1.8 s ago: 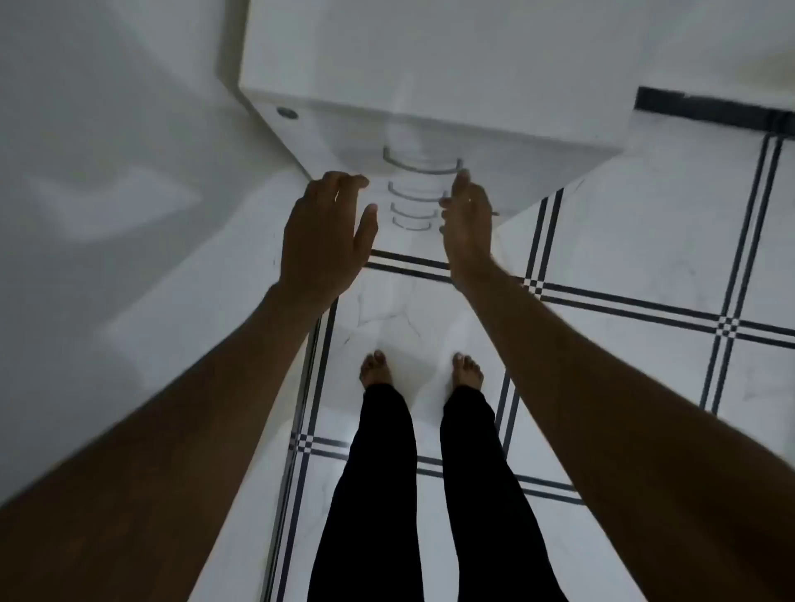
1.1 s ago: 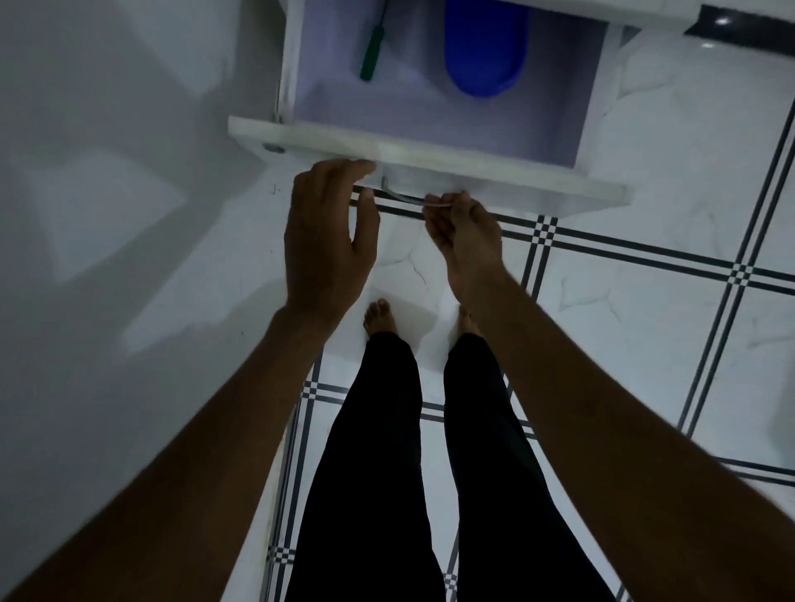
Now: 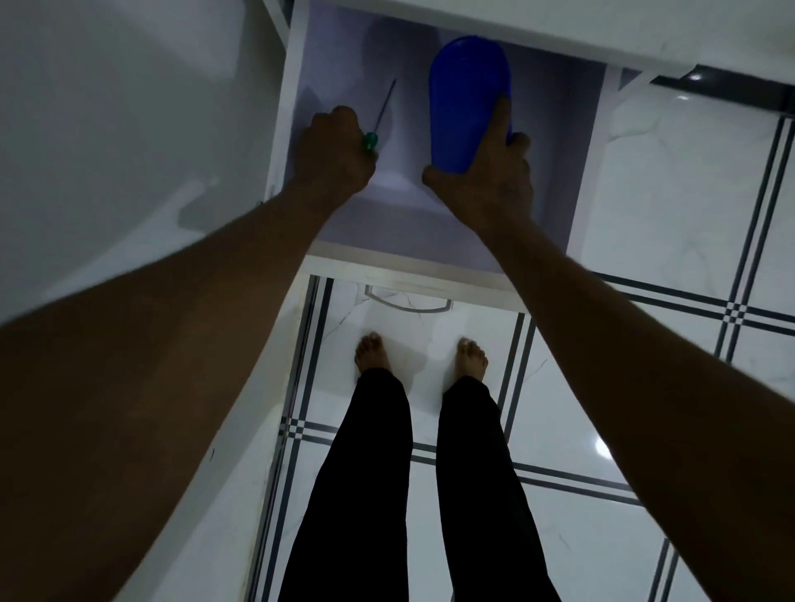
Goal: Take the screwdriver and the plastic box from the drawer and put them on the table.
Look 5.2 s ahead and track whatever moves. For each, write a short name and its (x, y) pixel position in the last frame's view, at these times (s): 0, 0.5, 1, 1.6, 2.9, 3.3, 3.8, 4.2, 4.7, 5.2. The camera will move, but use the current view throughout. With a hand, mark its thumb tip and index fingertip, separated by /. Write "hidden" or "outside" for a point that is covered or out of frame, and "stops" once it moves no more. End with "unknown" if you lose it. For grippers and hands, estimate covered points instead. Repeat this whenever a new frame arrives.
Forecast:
white drawer with metal handle: (416, 205) (416, 205) (439, 142) (460, 65) hidden hidden hidden hidden hidden hidden
green-handled screwdriver: (373, 137) (306, 305) (312, 199) (355, 54) hidden hidden outside outside outside outside
plastic box with blue lid: (470, 109) (522, 329) (439, 342) (454, 219) hidden hidden hidden outside outside outside
left hand: (369, 153)/(348, 145) (326, 320)/(327, 309) (333, 217)/(329, 206) (370, 82)/(364, 73) unknown
right hand: (420, 172)/(500, 100) (454, 428)/(557, 284) (426, 408)/(466, 311) (437, 284)/(487, 203) unknown

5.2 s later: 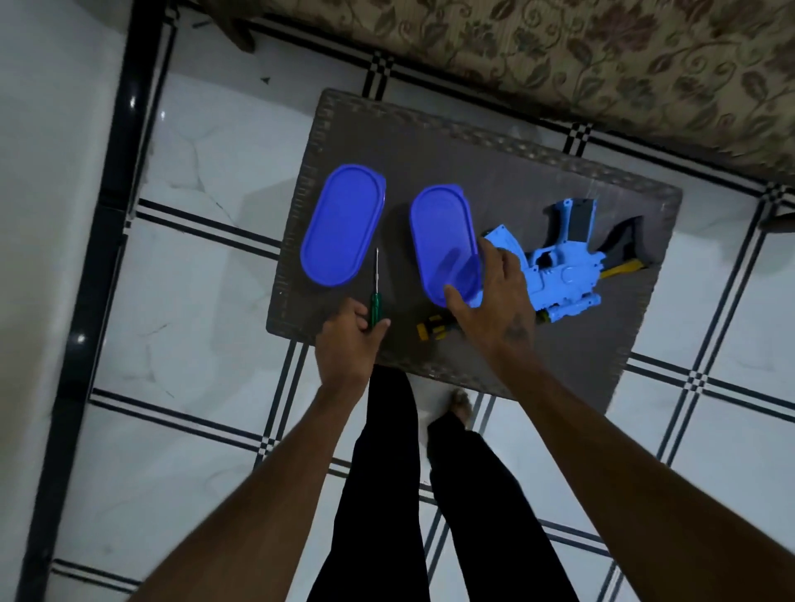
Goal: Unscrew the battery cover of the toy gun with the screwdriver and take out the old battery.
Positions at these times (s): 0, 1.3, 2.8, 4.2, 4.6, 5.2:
plastic box with blue lid: (343, 225) (343, 225) (343, 225) (334, 240) (342, 229) (327, 287)
left hand: (388, 319)/(367, 318) (731, 530)/(694, 513) outside/(766, 357) (453, 276)/(446, 286) (464, 227)/(459, 251) (473, 260)/(466, 285)
right hand: (449, 284)/(486, 240) outside (517, 216)/(458, 235) (369, 242)/(320, 267) (382, 215)/(334, 235) (362, 268)/(322, 287)

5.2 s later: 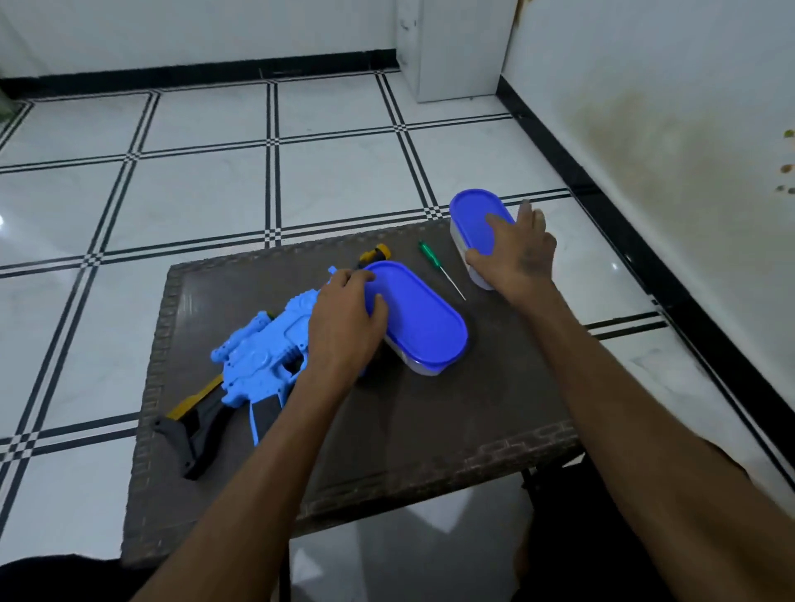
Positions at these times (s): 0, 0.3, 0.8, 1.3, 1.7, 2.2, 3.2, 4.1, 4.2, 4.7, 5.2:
green-handled screwdriver: (440, 266) (440, 266) (440, 266) (440, 266) (419, 247) (403, 245) (339, 356) (326, 369) (327, 359) (326, 362) (323, 368)
plastic box with blue lid: (416, 317) (399, 308) (516, 354) (547, 345) stops
blue toy gun: (273, 348) (264, 345) (295, 331) (291, 331) (299, 328) (322, 305) (313, 318) stops
black battery cover: (267, 418) (272, 423) (280, 430) (277, 413) (278, 421) (329, 383) (331, 389) stops
left hand: (375, 295)/(369, 274) (346, 309)/(348, 289) (272, 370)/(262, 342) (255, 366)/(235, 333) (286, 355)/(268, 313) (314, 324)/(291, 294) (326, 372)/(271, 315) stops
right hand: (469, 250)/(490, 220) (378, 336)/(396, 274) (478, 362)/(532, 321) (476, 316)/(515, 277) (418, 261)/(421, 245) (402, 252)/(396, 231) (330, 352)/(322, 328) (317, 361)/(293, 351) (302, 371)/(292, 360) (293, 372)/(291, 358) (302, 363)/(289, 341)

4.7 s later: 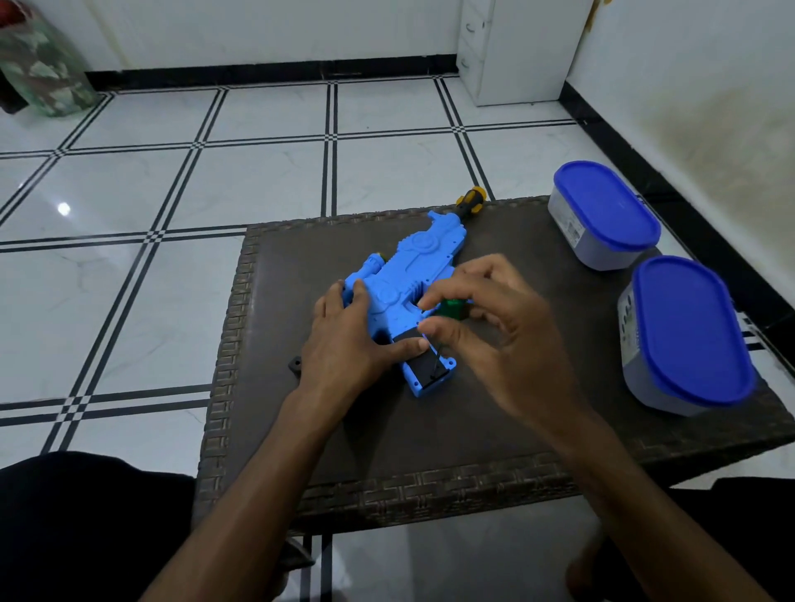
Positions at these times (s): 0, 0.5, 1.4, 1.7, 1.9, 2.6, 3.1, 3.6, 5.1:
left hand: (424, 337)/(361, 274) (423, 338)/(359, 274) (425, 340)/(359, 274) (423, 340)/(361, 274) (425, 340)/(360, 274) (424, 339)/(360, 273) (425, 340)/(359, 275) (424, 342)/(351, 289) (419, 343)/(347, 286)
right hand: (421, 319)/(420, 301) (429, 310)/(420, 280) (440, 307)/(424, 269) (421, 320)/(417, 297) (448, 313)/(419, 282) (429, 312)/(420, 281) (440, 313)/(428, 273) (454, 317)/(429, 288) (437, 314)/(426, 277)

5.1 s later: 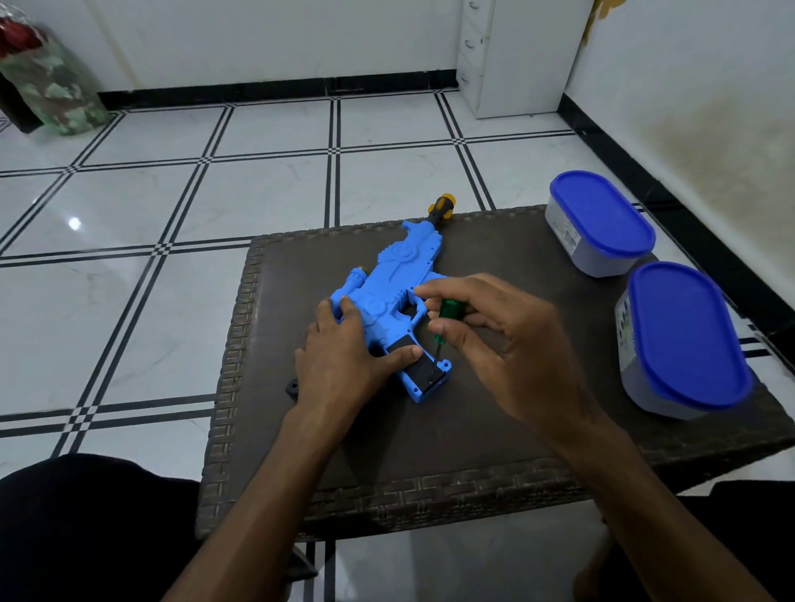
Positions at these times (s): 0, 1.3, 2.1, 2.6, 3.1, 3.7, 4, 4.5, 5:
green-handled screwdriver: (441, 335) (431, 326) (434, 326) (441, 325) (443, 335) (440, 328) (441, 335) (447, 333) (535, 295)
right hand: (433, 320)/(421, 284) (416, 329)/(402, 305) (423, 332)/(403, 306) (422, 330)/(410, 300) (445, 323)/(424, 292) (438, 330)/(412, 303) (436, 322)/(418, 296) (445, 317)/(428, 290) (541, 280)/(541, 250)

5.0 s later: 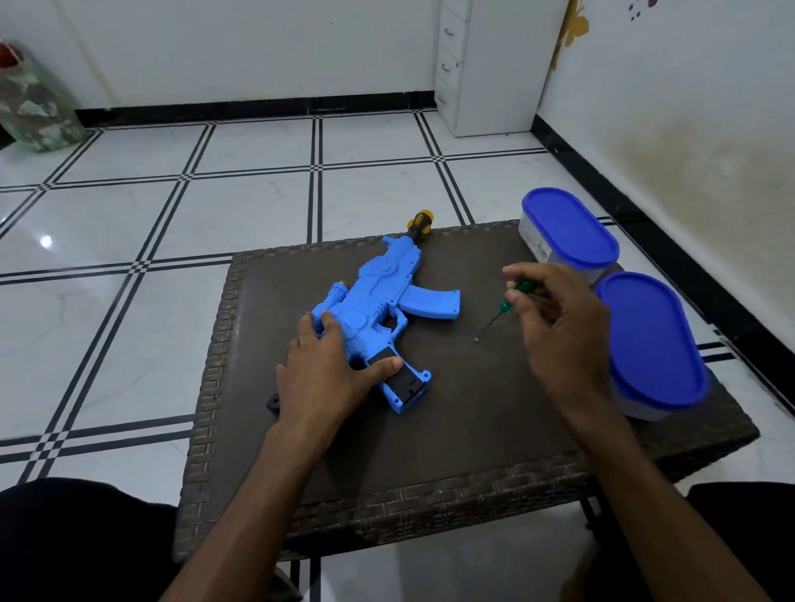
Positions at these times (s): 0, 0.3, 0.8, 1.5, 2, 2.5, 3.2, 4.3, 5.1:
green-handled screwdriver: (507, 305) (513, 307) (481, 361) (474, 362) (474, 362) (474, 362) (474, 362) (466, 326) (432, 331)
blue toy gun: (366, 307) (367, 305) (363, 309) (336, 323) (337, 324) (332, 325) (336, 323) (335, 323) (329, 319)
black battery cover: (401, 380) (402, 379) (402, 370) (388, 383) (377, 392) (424, 374) (430, 377) (440, 382) (440, 382)
left hand: (401, 361)/(330, 311) (401, 362)/(330, 311) (362, 350)/(325, 312) (335, 368)/(295, 332) (337, 370)/(300, 338) (341, 371)/(298, 333) (340, 377)/(306, 319) (367, 414)/(372, 351) (382, 409)/(372, 348)
right hand: (513, 291)/(511, 262) (522, 293)/(526, 272) (478, 375)/(475, 364) (355, 364)/(391, 383) (366, 379)/(396, 392) (418, 384)/(416, 361) (431, 379)/(431, 367) (484, 345)/(484, 327) (437, 305)/(441, 296)

